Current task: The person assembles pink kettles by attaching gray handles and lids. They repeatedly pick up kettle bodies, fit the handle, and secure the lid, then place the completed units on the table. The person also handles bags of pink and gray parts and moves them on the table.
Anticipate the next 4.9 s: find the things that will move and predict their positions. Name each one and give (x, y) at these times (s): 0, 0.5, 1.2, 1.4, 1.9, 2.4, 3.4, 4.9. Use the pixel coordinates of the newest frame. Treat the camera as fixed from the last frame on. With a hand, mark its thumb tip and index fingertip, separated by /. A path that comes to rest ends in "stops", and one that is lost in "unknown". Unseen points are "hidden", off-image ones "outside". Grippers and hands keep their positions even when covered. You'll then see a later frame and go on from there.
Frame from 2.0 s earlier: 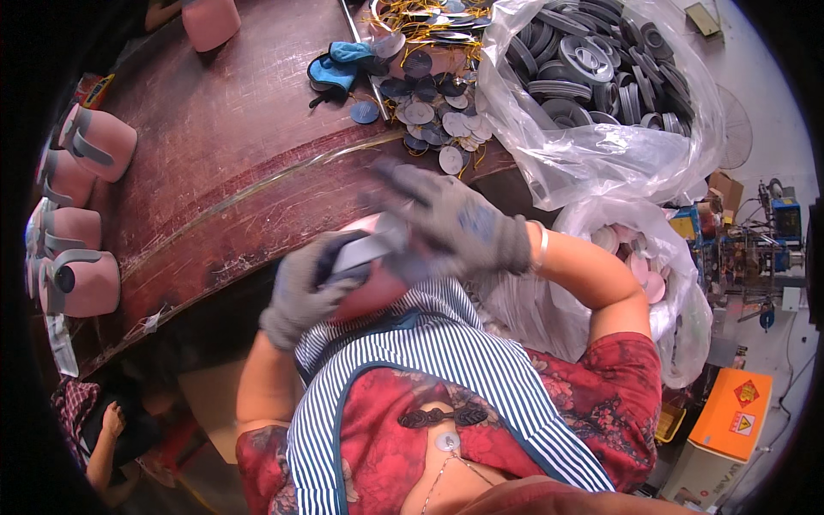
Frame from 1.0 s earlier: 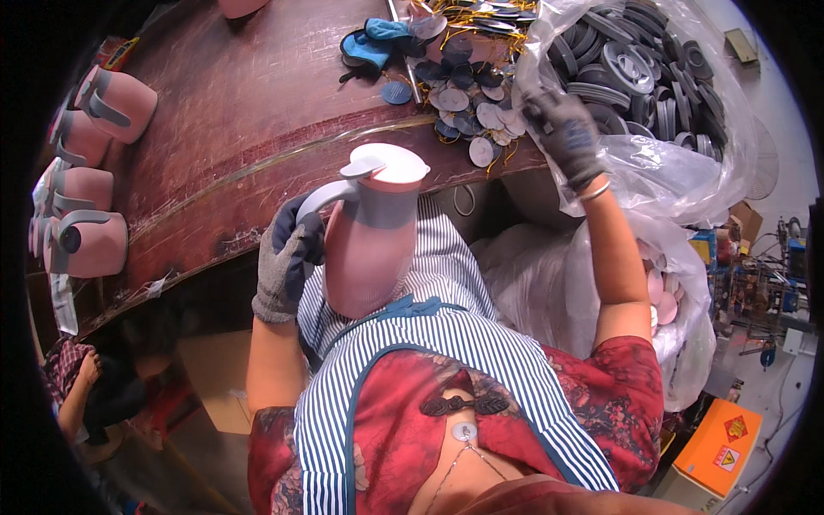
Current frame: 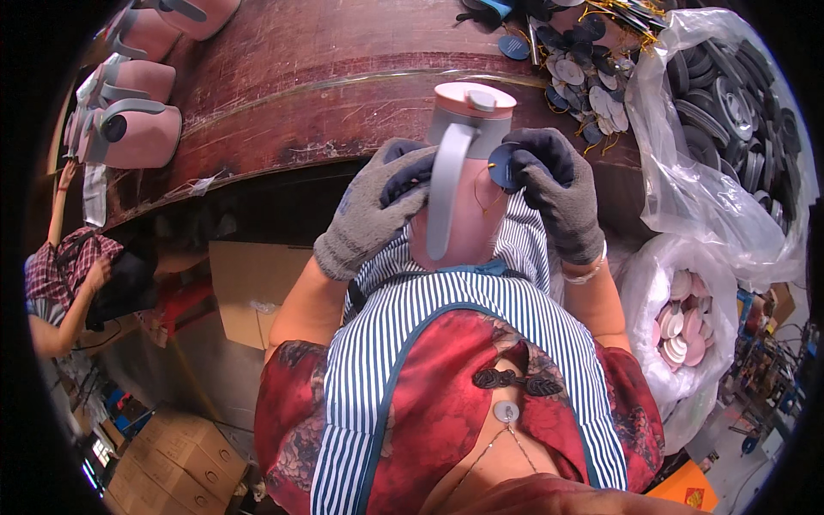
pink kettle with gray handle: (461, 187) (465, 179) (467, 166) (454, 159) (473, 172) (412, 181) (418, 152) (162, 59)
pink kettle lid: (474, 99) (495, 101) (481, 48) (455, 68) (496, 85) hidden hidden (120, 45)
round tag with gold string: (506, 167) (516, 181) (453, 88) (430, 59) hidden hidden hidden hidden
gray round kettle base: hidden hidden hidden hidden hidden (658, 93) (536, 157) hidden
left hand: (422, 193)/(434, 154) (417, 165)/(436, 164) (429, 150)/(489, 142) (409, 53)/(448, 25) (449, 168)/(469, 122) (360, 109)/(363, 74) (296, 136)/(304, 132) outside
right hand: (519, 160)/(513, 144) (532, 177)/(522, 159) (534, 163)/(525, 74) (457, 185)/(476, 105) (582, 125)/(567, 95) (670, 131)/(690, 109) (561, 256)/(551, 143) (493, 145)/(483, 130)

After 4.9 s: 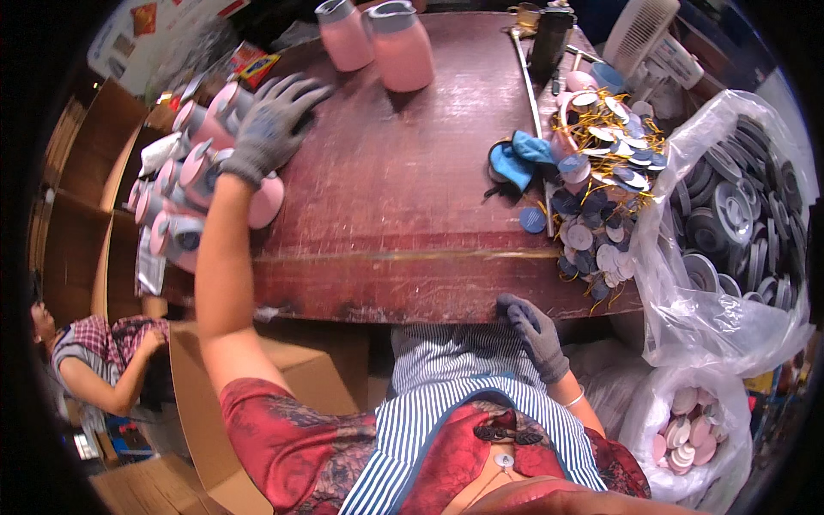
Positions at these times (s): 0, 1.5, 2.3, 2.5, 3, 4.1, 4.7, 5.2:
pink kettle with gray handle: (402, 49) (478, 296) (483, 385) (485, 384) (494, 359) (479, 392) (481, 372) (462, 366)
pink kettle lid: hidden (663, 340) (543, 385) (546, 388) (562, 331) (534, 358) (516, 301) (485, 295)
left hand: (304, 119)/(325, 89) (451, 298)/(430, 274) (457, 352)/(451, 337) (467, 352)/(462, 335) (491, 359)/(484, 336) (461, 366)/(453, 345) (457, 342)/(448, 322) (430, 362)/(435, 338)
right hand: (513, 313)/(505, 298) (664, 361)/(679, 348) (531, 412)/(535, 346) (543, 408)/(539, 346) (559, 341)/(559, 299) (515, 367)/(512, 312) (521, 297)/(499, 264) (515, 301)/(520, 265)

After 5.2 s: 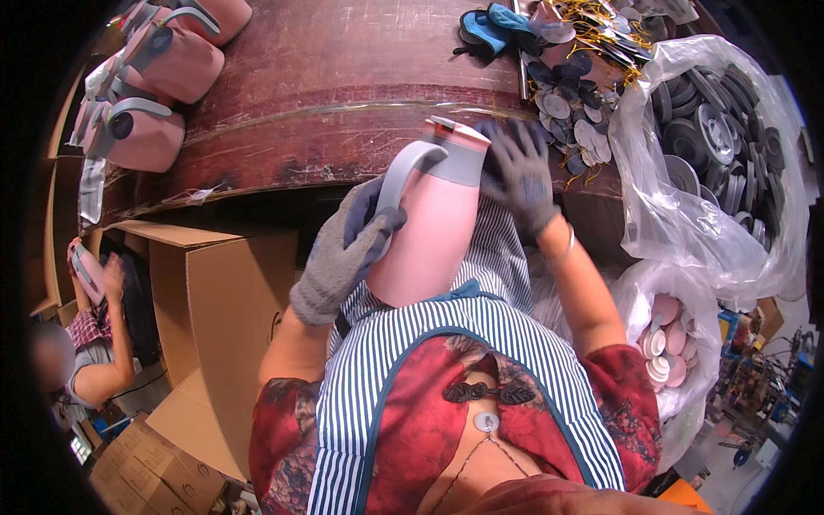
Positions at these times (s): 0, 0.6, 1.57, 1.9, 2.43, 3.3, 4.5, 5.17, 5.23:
pink kettle with gray handle: (427, 219) (432, 225) (426, 222) (415, 226) (394, 222) (420, 225) (395, 166) (407, 172) (430, 191)
pink kettle lid: (457, 131) (430, 126) (420, 126) (377, 125) (355, 124) hidden hidden hidden hidden
round tag with gold string: hidden (514, 185) (451, 163) (404, 134) (349, 103) hidden (308, 178) (312, 173) (329, 178)
gray round kettle base: hidden hidden hidden hidden (694, 179) (691, 181) (494, 164) (522, 182) (544, 207)
left hand: (388, 211)/(394, 188) (416, 226)/(426, 196) (386, 171)/(418, 150) (383, 164)/(406, 133) (359, 90)/(374, 58) (428, 166)/(448, 141) (278, 160)/(291, 157) (281, 142)/(281, 136) (288, 144)/(290, 137)
right hand: (482, 168)/(490, 129) (527, 192)/(522, 173) (461, 165)/(475, 118) (430, 174)/(434, 127) (391, 160)/(387, 128) (701, 191)/(718, 179) (511, 225)/(508, 159) (558, 245)/(573, 140) (570, 246)/(571, 132)

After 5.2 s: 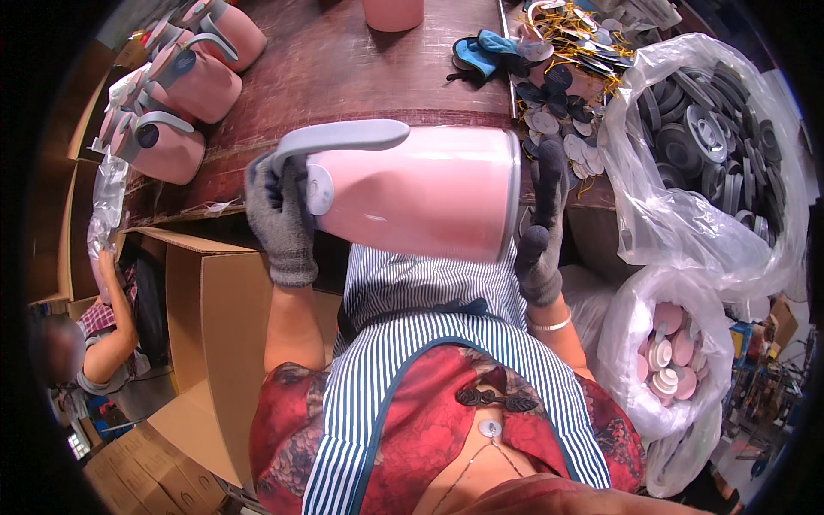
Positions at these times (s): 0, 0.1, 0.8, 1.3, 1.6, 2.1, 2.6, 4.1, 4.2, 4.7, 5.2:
pink kettle with gray handle: (406, 191) (422, 204) (277, 150) (205, 93) stops
round tag with gold string: (318, 189) (333, 194) hidden hidden hidden (183, 87) stops
gray round kettle base: (512, 196) (527, 213) hidden hidden hidden hidden hidden hidden hidden hidden hidden
pink kettle with gray handle: (393, 13) (393, 13) (393, 13) (393, 13) (393, 13) (413, 32) (366, 118) (407, 217) (412, 209) (405, 228) (385, 216)
gray round kettle base: hidden hidden hidden hidden hidden (704, 126) (470, 152) (532, 220) (530, 211) (520, 233) (515, 199)
gray round kettle base: hidden hidden hidden hidden hidden (675, 128) (532, 131) stops
left hand: (289, 157)/(290, 153) (295, 159)/(298, 155) (235, 117)/(252, 78) (232, 56)/(251, 9) outside (374, 2)/outside (325, 134)/(309, 94) (283, 188)/(281, 181) (293, 217)/(278, 193) (293, 212)/(284, 198) (274, 201)/(271, 197)
right hand: (529, 238)/(544, 144) (540, 238)/(543, 137) (516, 188)/(483, 191) (581, 171)/(557, 158) (680, 140)/(708, 137) (693, 139)/(709, 129) (465, 206)/(465, 172) (535, 293)/(509, 198) (546, 269)/(507, 193) (535, 264)/(521, 168) (576, 220)/(545, 189)

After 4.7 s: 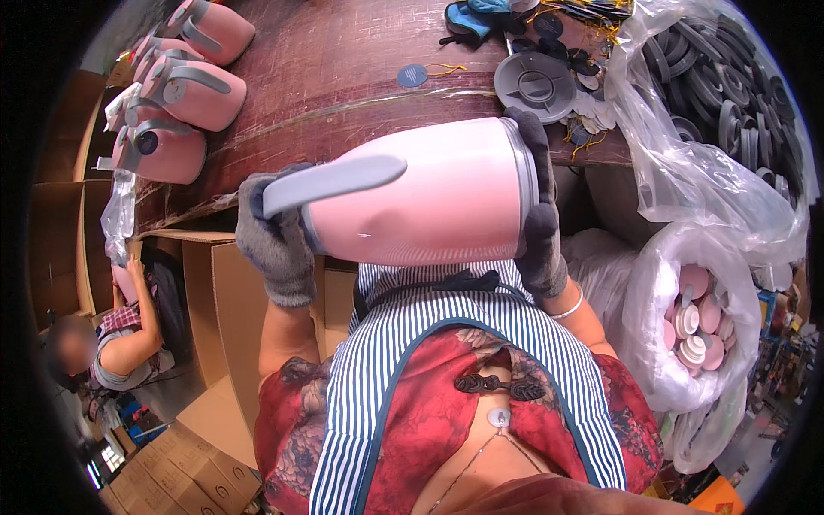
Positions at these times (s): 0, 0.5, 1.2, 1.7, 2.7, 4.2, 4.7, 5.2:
pink kettle with gray handle: (409, 196) (390, 187) (419, 196) (398, 232) (419, 197) (397, 188) (402, 196) (397, 201)
gray round kettle base: (524, 187) (522, 156) (521, 183) hidden hidden hidden hidden hidden
round tag with gold string: (412, 76) (412, 76) (412, 76) (412, 76) (440, 130) hidden (335, 117) (355, 137)
left hand: (285, 188)/(278, 177) (269, 181)/(268, 178) (302, 154)/(306, 155) (392, 210)/(415, 185) (409, 187)/(393, 160) (352, 144)/(380, 114) (329, 118)/(320, 92) (357, 163)/(359, 110)
right hand: (541, 217)/(520, 119) (589, 175)/(553, 145) (504, 259)/(502, 165) (478, 128)/(484, 99) (468, 140)/(466, 132) (395, 152)/(400, 61) (371, 157)/(367, 125) (691, 245)/(703, 242)

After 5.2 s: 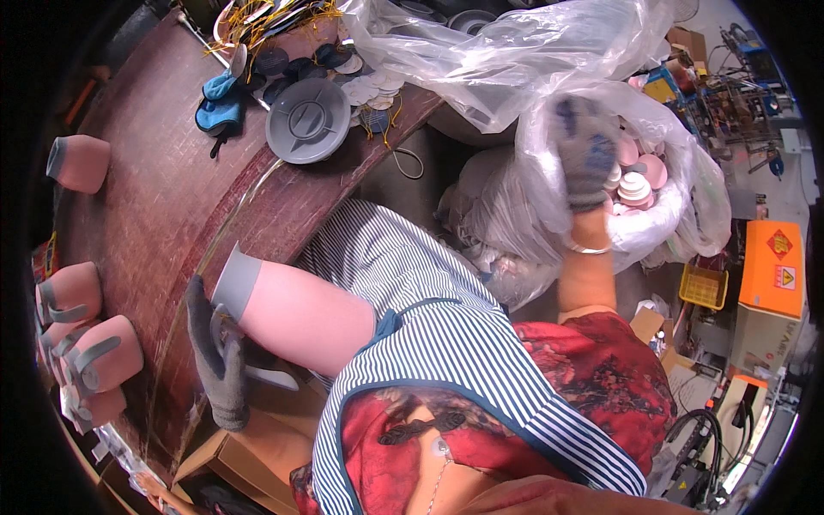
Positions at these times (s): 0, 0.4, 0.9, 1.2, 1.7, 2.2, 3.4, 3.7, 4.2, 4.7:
pink kettle with gray handle: (294, 313) (297, 304) (323, 299) (326, 306) (330, 306) (333, 324) (110, 394) stops
round tag with gold string: (218, 316) (243, 324) (287, 336) hidden hidden hidden hidden hidden hidden hidden
pink kettle lid: hidden hidden (350, 206) (375, 232) (388, 223) (379, 236) (82, 414) stops
pink kettle with gray handle: (80, 164) (80, 164) (80, 164) (80, 164) (80, 164) (80, 164) (80, 164) (80, 160) (128, 219) (185, 257)
left hand: (235, 333)/(200, 290) (233, 353)/(217, 337) (332, 329)/(296, 304) (320, 339)/(289, 303) (327, 330)/(292, 298) (308, 347)/(280, 297) (84, 325)/(65, 343) unknown
right hand: (553, 119)/(563, 106) (596, 126)/(609, 99) (353, 273)/(342, 209) (392, 323)/(292, 292) (397, 320)/(295, 298) (453, 293)/(391, 330) (320, 182)/(305, 147) (329, 180)/(319, 148) (322, 175)/(315, 132) (312, 170)/(303, 124)

